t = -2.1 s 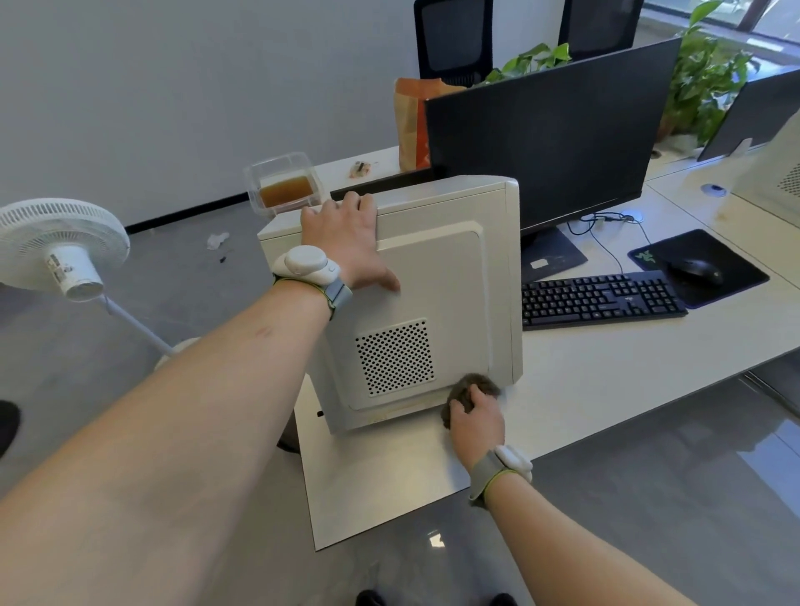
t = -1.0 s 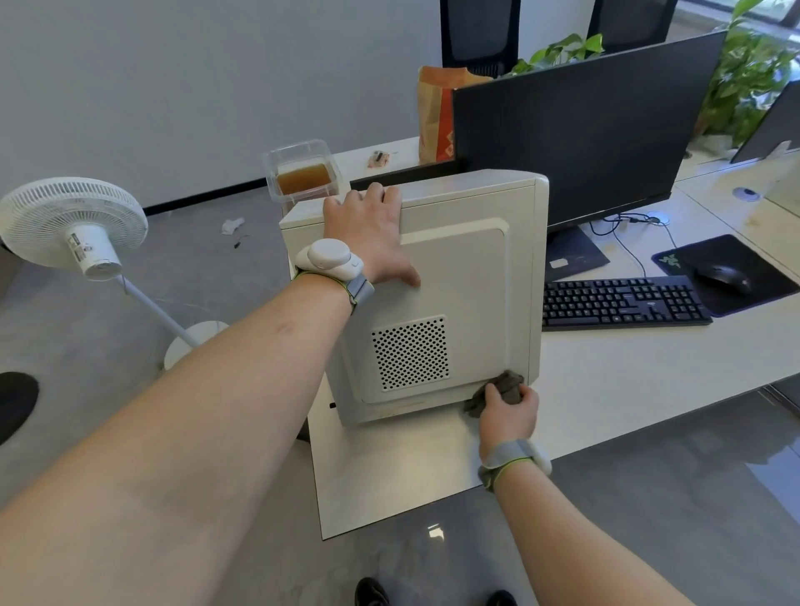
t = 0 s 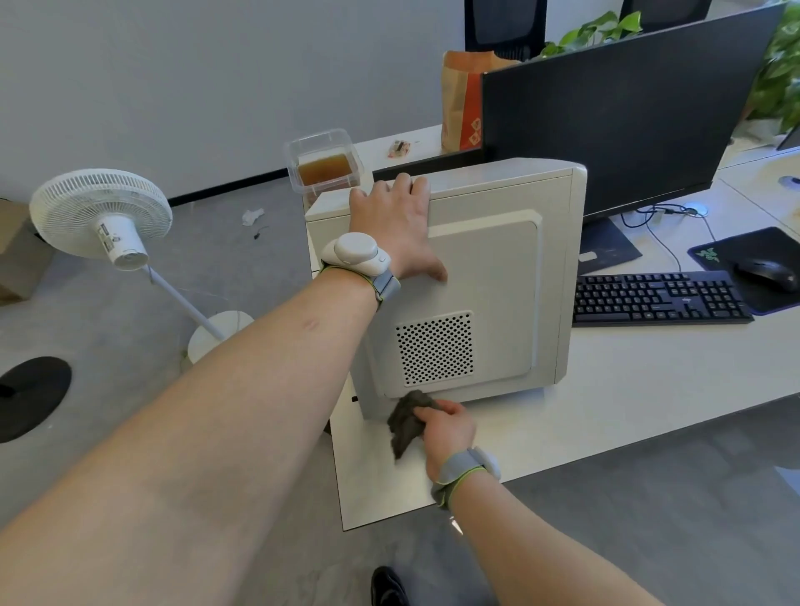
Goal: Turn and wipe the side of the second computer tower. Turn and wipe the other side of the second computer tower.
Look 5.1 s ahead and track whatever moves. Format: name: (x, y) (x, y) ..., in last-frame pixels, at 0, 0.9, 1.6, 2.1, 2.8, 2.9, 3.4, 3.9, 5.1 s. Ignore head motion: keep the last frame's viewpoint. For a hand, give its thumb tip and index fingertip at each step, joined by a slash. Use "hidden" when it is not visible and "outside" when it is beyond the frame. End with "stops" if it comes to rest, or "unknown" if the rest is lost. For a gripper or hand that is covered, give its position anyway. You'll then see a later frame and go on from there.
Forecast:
white computer tower: (452, 287) (452, 284) (451, 290) (452, 297) (470, 314) (473, 319) (477, 326) (470, 327) (497, 314)
dark gray cleaning cloth: (408, 420) (355, 416) (533, 370) (548, 277) (491, 237) (503, 237) (504, 209) (513, 206) (594, 353)
left hand: (454, 276)/(418, 202) (457, 276)/(419, 203) (459, 279)/(422, 208) (463, 289)/(424, 213) (487, 276)/(431, 236) (483, 251)/(435, 253) (457, 284)/(434, 264) (446, 271)/(418, 266) (475, 207)/(427, 219)
right hand: (414, 414)/(424, 406) (377, 402)/(374, 408) (541, 355)/(545, 358) (553, 258)/(557, 256) (500, 242)/(497, 218) (513, 234)/(516, 214) (517, 217)/(514, 194) (522, 205)/(533, 199) (589, 286)/(610, 308)

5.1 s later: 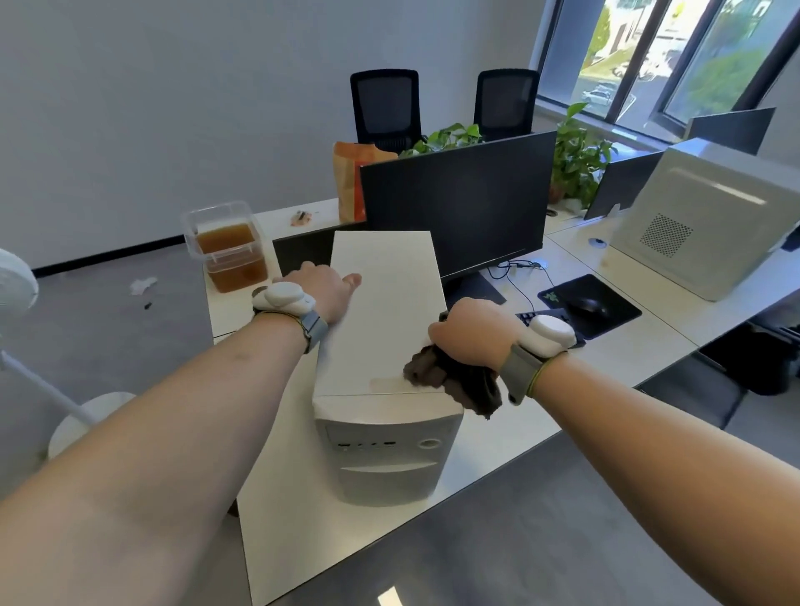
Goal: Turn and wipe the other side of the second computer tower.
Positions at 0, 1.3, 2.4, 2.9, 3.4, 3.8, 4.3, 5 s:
white computer tower: (381, 356) (392, 354) (375, 364) (382, 350) (379, 332) (367, 327) stops
dark gray cleaning cloth: (452, 377) (384, 243) (445, 295) (434, 281) (421, 230) (439, 240) (443, 250) (446, 261)
left hand: (357, 270)/(320, 281) (416, 321)/(356, 306) (356, 327)/(351, 302) (370, 329)/(354, 284) (351, 266)/(350, 255) (340, 249)/(346, 248) (335, 240)/(351, 242) (334, 240)/(355, 240)
right hand: (443, 326)/(458, 341) (392, 244)/(399, 234) (452, 294)/(464, 282) (436, 274)/(428, 269) (433, 219)/(421, 220) (449, 237)/(439, 220) (446, 260)/(445, 249) (452, 263)/(447, 248)

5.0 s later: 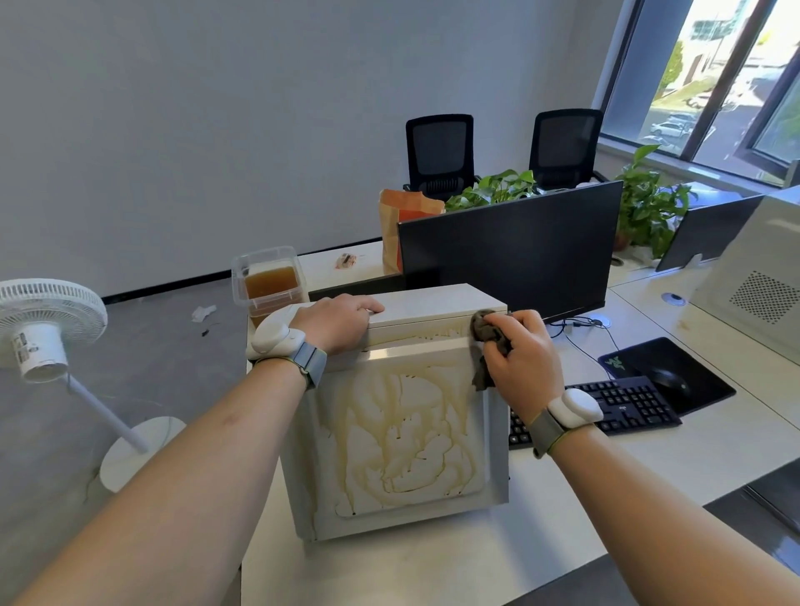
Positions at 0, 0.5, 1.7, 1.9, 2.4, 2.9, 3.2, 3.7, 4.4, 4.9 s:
dark gray cleaning cloth: (485, 337) (469, 348) (443, 353) (432, 347) (428, 348) (412, 360) (413, 361) (393, 358) (361, 349) (310, 361)
left hand: (361, 308)/(385, 306) (361, 308)/(384, 308) (359, 307)/(383, 307) (359, 307)/(382, 307) (360, 310)/(384, 309) (356, 327)/(364, 324) (357, 327)/(367, 322) (355, 324)/(361, 320) (347, 289)/(359, 310) (358, 276)/(363, 313)
right hand: (491, 341)/(487, 322) (469, 350)/(468, 342) (448, 351)/(439, 335) (439, 349)/(430, 331) (436, 345)/(423, 331) (417, 354)/(406, 342) (420, 352)/(408, 341) (400, 357)/(387, 348) (370, 361)/(359, 353) (334, 377)/(311, 355)

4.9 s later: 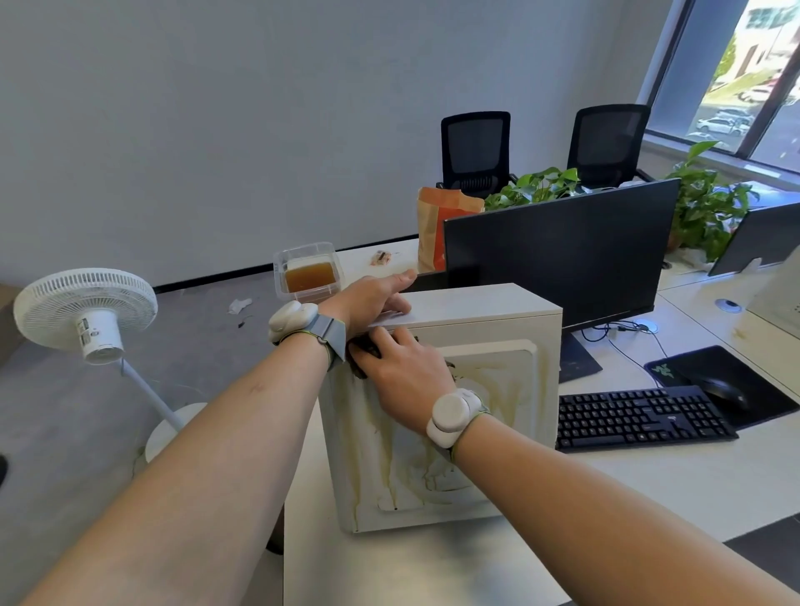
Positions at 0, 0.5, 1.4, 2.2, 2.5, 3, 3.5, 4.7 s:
dark gray cleaning cloth: (361, 354) (501, 346) (550, 347) (548, 389) (549, 382) (550, 399) (553, 383) (539, 397)
left hand: (411, 272)/(412, 309) (416, 284)/(414, 312) (411, 313)/(417, 315) (446, 319)/(429, 320) (446, 320)/(428, 334) (480, 334)/(448, 301) (473, 322)/(449, 310) (474, 319)/(447, 298)
right hand: (385, 370)/(362, 348) (510, 346)/(496, 343) (563, 352)/(550, 336) (558, 394)/(546, 374) (553, 395)/(545, 365) (556, 402)/(543, 382) (559, 403)/(549, 376) (540, 416)/(541, 386)

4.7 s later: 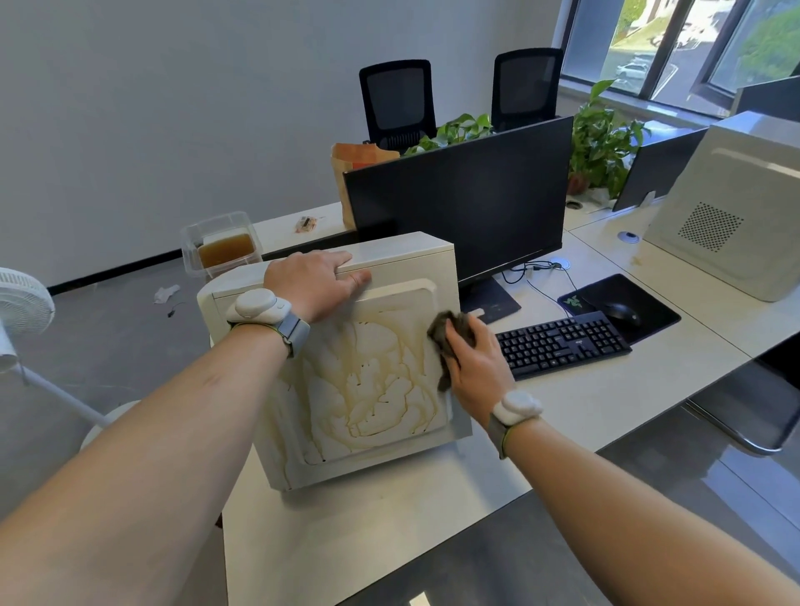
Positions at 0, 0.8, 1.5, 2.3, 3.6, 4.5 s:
dark gray cleaning cloth: (446, 337) (424, 323) (428, 308) (407, 321) (431, 346) (417, 350)
right hand: (448, 355)/(448, 326) (424, 332)/(426, 322) (430, 300)/(428, 297) (415, 315)/(416, 314) (438, 342)/(441, 341) (423, 353)/(430, 351)

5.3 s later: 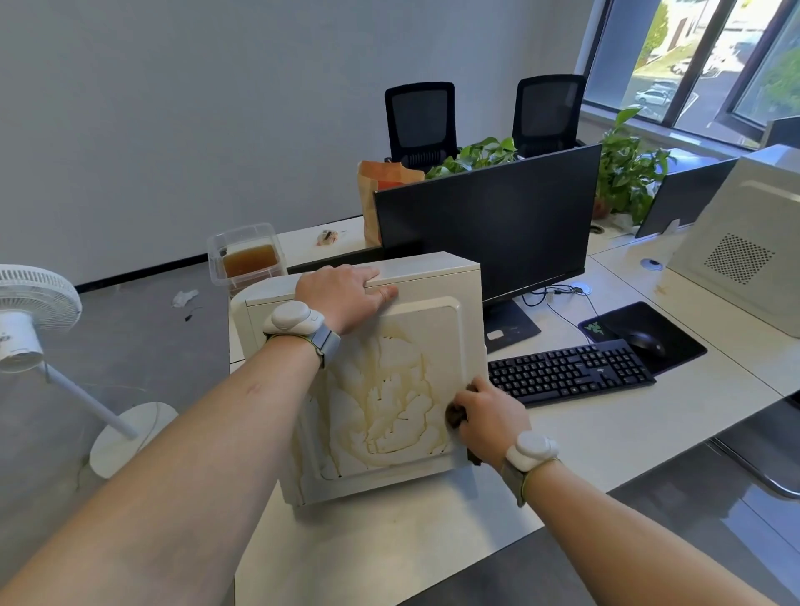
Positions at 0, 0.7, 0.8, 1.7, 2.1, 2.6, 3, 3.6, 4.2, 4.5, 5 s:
dark gray cleaning cloth: (456, 419) (472, 455) (466, 430) (439, 335) (449, 363) (455, 436) (453, 449) (452, 484) (438, 470) (427, 320) (458, 475)
right hand: (467, 413)/(461, 406) (481, 447)/(471, 438) (477, 421)/(470, 417) (447, 344)/(447, 330) (461, 373)/(455, 351) (463, 452)/(453, 438) (461, 464)/(455, 455) (459, 476)/(451, 470) (443, 455)/(436, 449) (440, 333)/(429, 319) (460, 454)/(458, 456)

